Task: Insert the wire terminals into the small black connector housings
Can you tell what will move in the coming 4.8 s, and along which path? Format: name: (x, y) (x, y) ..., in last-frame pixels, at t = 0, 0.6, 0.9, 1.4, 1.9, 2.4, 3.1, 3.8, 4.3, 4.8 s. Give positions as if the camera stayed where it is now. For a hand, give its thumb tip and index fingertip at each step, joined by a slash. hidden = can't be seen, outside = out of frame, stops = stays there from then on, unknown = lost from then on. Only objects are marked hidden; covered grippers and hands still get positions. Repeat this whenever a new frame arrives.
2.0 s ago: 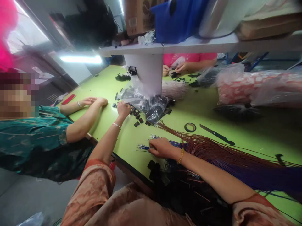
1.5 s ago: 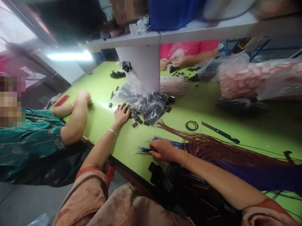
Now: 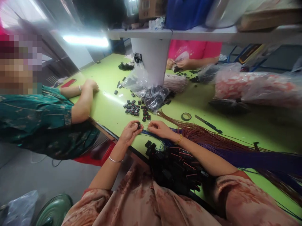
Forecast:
small black connector housing: (139, 125) (147, 129) (148, 129) (146, 128) (148, 128) (148, 128) (147, 129) (148, 126) (150, 127) (152, 129)
left hand: (139, 124)/(138, 121) (146, 128)/(147, 124) (147, 129)/(147, 126) (146, 126)/(145, 126) (148, 127)/(148, 126) (148, 126)/(147, 127) (149, 128)/(147, 127) (149, 126)/(148, 124) (150, 127)/(150, 124) (153, 128)/(150, 126)
right hand: (150, 129)/(151, 131) (152, 131)/(154, 132) (151, 132)/(152, 133) (152, 131)/(153, 133) (152, 131)/(152, 133) (151, 130)/(152, 131) (156, 124)/(156, 126) (155, 125)/(155, 127) (155, 130)/(158, 131) (155, 130)/(157, 131)

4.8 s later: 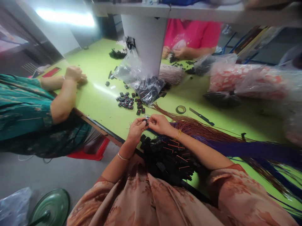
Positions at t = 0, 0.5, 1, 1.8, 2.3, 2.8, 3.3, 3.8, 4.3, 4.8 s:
small black connector housing: (146, 122) (147, 122) (147, 121) (147, 120) (147, 121) (146, 121) (147, 122) (151, 133) hidden hidden
left hand: (147, 121)/(144, 120) (148, 120)/(146, 119) (148, 119)/(146, 118) (147, 120)/(146, 118) (146, 120)/(146, 118) (146, 120)/(146, 118) (148, 120)/(147, 120) (160, 129)/(159, 126) (154, 126)/(155, 123) (135, 114)/(134, 109)
right hand: (149, 124)/(151, 125) (150, 121)/(151, 123) (163, 108)/(163, 109) (152, 115)/(152, 116) (153, 121)/(152, 122) (152, 122)/(151, 122) (151, 122)/(152, 123) (152, 117)/(153, 120) (143, 126)/(143, 126) (144, 121)/(144, 122)

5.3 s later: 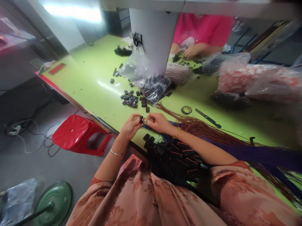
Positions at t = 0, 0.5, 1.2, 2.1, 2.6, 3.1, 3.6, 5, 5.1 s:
small black connector housing: (141, 119) (143, 120) (145, 123) (148, 119) (148, 119) (150, 120) stops
left hand: (141, 118)/(139, 116) (143, 119)/(142, 116) (147, 122)/(143, 121) (147, 119)/(146, 117) (148, 119)/(148, 117) stops
right hand: (147, 122)/(149, 123) (147, 122)/(150, 123) (150, 121)/(150, 123) (154, 116)/(155, 117) (155, 121)/(155, 122) (153, 123)/(153, 123) (154, 121)/(154, 122) (156, 118)/(159, 121) (156, 118)/(159, 121)

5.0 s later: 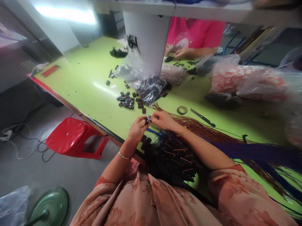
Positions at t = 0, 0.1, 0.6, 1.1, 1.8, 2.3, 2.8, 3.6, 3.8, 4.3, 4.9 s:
small black connector housing: hidden hidden hidden hidden (141, 109) (129, 106) (135, 119) (139, 120) (138, 119) (139, 125) (141, 125)
left hand: (146, 120)/(145, 117) (146, 120)/(145, 117) (149, 121)/(146, 119) (153, 125)/(151, 121) (148, 112)/(145, 110) (133, 109)/(130, 104) (135, 118)/(135, 114) (140, 120)/(137, 117) (139, 119)/(136, 118) (141, 123)/(138, 122) (143, 123)/(140, 121)
right hand: (152, 119)/(155, 122) (152, 120)/(155, 123) (151, 120)/(153, 123) (152, 118)/(154, 122) (145, 128)/(144, 126) (144, 123)/(144, 124) (141, 120)/(143, 123) (142, 121)/(146, 125) (143, 122)/(145, 125) (151, 119)/(152, 121) (155, 122)/(154, 121)

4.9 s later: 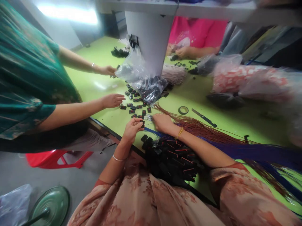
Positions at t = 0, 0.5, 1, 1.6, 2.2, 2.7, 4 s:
small black connector housing: (143, 124) (145, 122) (148, 121) (148, 122) (150, 124) (150, 122) (152, 121)
left hand: (144, 122)/(142, 121) (146, 120)/(144, 119) (148, 120)/(147, 118) (149, 121)/(147, 119) (151, 121)/(148, 121) (151, 121)/(147, 121) (151, 120)/(149, 118)

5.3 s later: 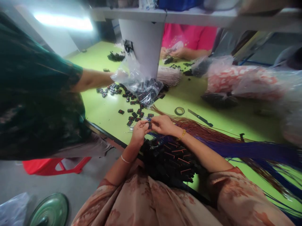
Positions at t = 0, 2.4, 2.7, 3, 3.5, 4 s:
clear plastic bag of black housings: (141, 86) (140, 71) (134, 75) (128, 79) stops
handful of black connector housings: hidden hidden hidden (155, 96) (161, 96) (157, 91)
left hand: (150, 123)/(147, 123) (130, 97)/(131, 95) (137, 101)/(135, 103) (132, 95)/(132, 100) (138, 98)/(136, 98) (146, 94)/(146, 95)
right hand: (152, 126)/(155, 128) (152, 68)/(154, 71) unknown

